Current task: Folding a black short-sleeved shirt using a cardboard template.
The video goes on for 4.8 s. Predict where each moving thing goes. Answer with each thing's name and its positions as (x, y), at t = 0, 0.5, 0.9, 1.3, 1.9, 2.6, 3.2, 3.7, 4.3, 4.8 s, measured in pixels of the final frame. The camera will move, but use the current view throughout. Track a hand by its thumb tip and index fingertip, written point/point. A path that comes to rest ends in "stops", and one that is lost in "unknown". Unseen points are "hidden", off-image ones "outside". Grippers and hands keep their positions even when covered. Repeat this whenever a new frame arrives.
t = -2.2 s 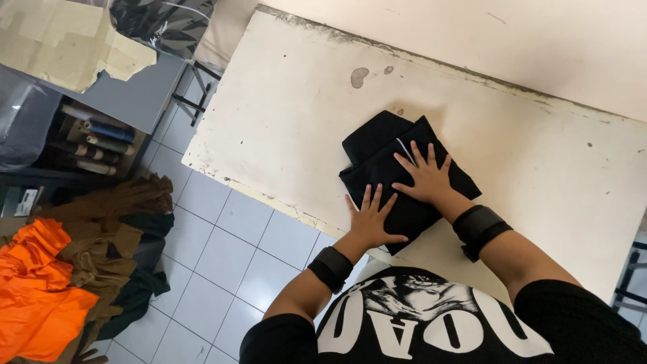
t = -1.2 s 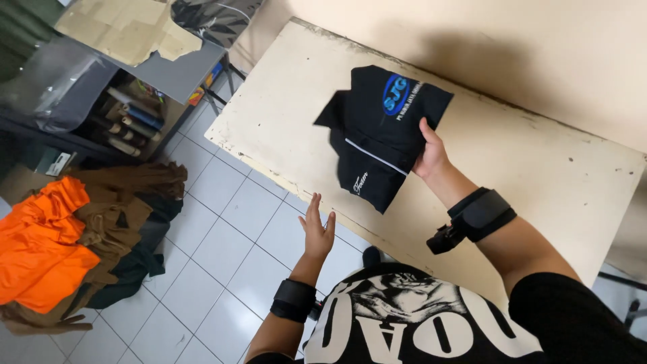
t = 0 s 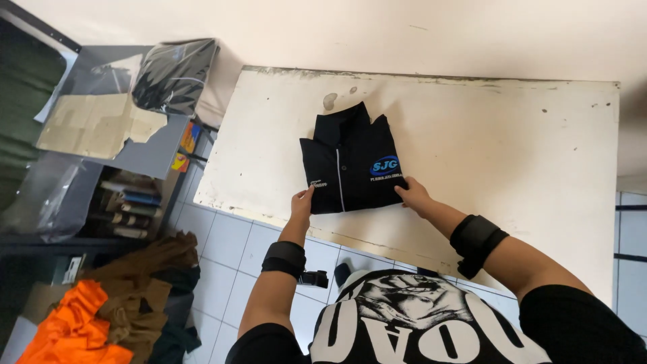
folded black collared shirt with blue logo: (351, 164) (388, 156) (386, 164) (383, 170) (388, 165) (399, 165) (399, 163) (398, 164) (401, 160) (402, 169)
left hand: (312, 186)/(307, 190) (348, 173)/(345, 170) (340, 189)/(336, 183) (346, 133)/(344, 139) (356, 129)/(355, 137) (405, 105)/(398, 113) (385, 112)/(375, 113) (381, 107)/(378, 114) (379, 102)/(379, 110) (377, 107)/(383, 115)
right hand: (395, 186)/(399, 184) (422, 199)/(436, 200) (416, 216)/(429, 217) (432, 150)/(441, 157) (428, 140)/(440, 140) (423, 109)/(438, 116) (431, 116)/(438, 113) (440, 119)/(437, 120) (433, 109)/(430, 122) (433, 115)/(430, 125)

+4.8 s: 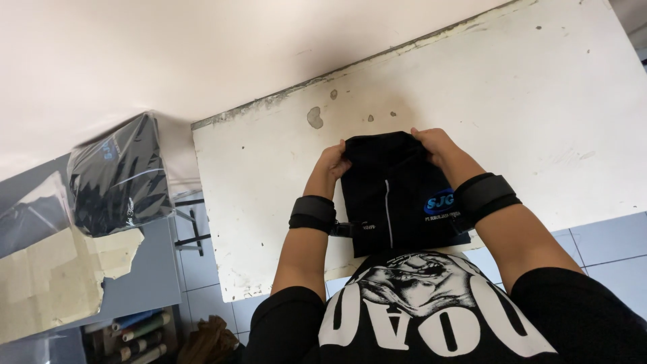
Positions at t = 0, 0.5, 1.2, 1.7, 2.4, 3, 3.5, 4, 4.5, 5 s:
folded black collared shirt with blue logo: (402, 195) (401, 191) (399, 186) (398, 179) (396, 173) (390, 199) (393, 195) (397, 189) (399, 175) (388, 186)
left hand: (343, 138)/(353, 143) (355, 160)/(351, 166) (366, 171)/(364, 173) (364, 156)/(363, 164) (358, 138)/(363, 140) (362, 171)/(360, 167) (347, 143)/(341, 129) (335, 154)/(327, 149) (357, 219)/(350, 222) (351, 232)/(343, 232)
right hand: (411, 128)/(411, 139) (416, 122)/(412, 132) (415, 121)/(409, 126) (418, 115)/(410, 118) (420, 118)/(411, 123) (412, 155)/(402, 149) (412, 137)/(409, 121) (440, 146)/(455, 134) (447, 211)/(457, 214) (443, 217)/(450, 210)

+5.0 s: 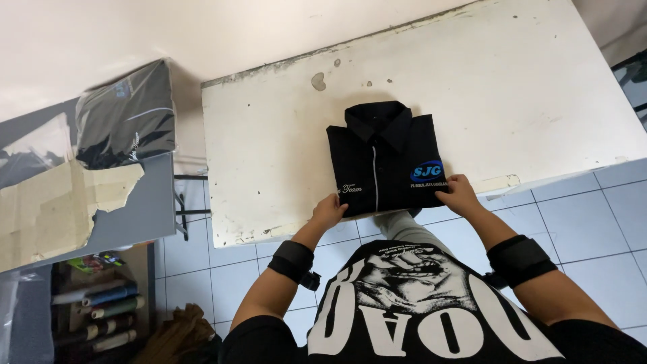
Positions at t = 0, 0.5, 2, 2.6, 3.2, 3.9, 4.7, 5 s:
folded black collared shirt with blue logo: (385, 162) (373, 174) (372, 181) (374, 182) (386, 189) stops
left hand: (347, 205)/(339, 205) (337, 222)/(317, 196) (355, 232)/(356, 198) (356, 231)/(357, 198) (336, 159)/(341, 161) (342, 148)/(348, 155) (349, 144)/(339, 144) (344, 158)/(344, 151)
right hand: (437, 193)/(443, 190) (410, 212)/(398, 186) (336, 145)/(345, 142) (337, 162)/(343, 148) (351, 134)/(357, 141) (345, 145)/(348, 149) (355, 147)/(349, 146) (358, 151)/(355, 142)

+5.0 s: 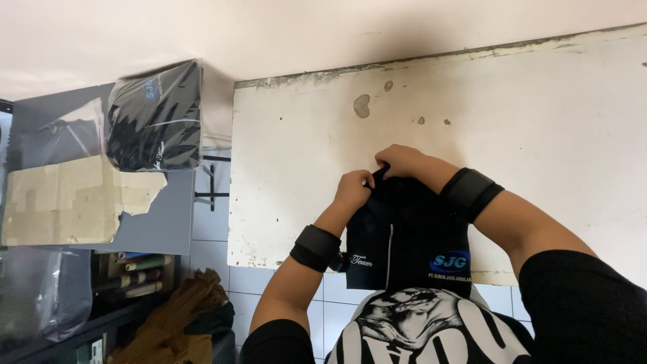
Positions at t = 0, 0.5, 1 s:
right hand: (386, 180)/(385, 167) (402, 183)/(403, 162) (424, 181)/(425, 169)

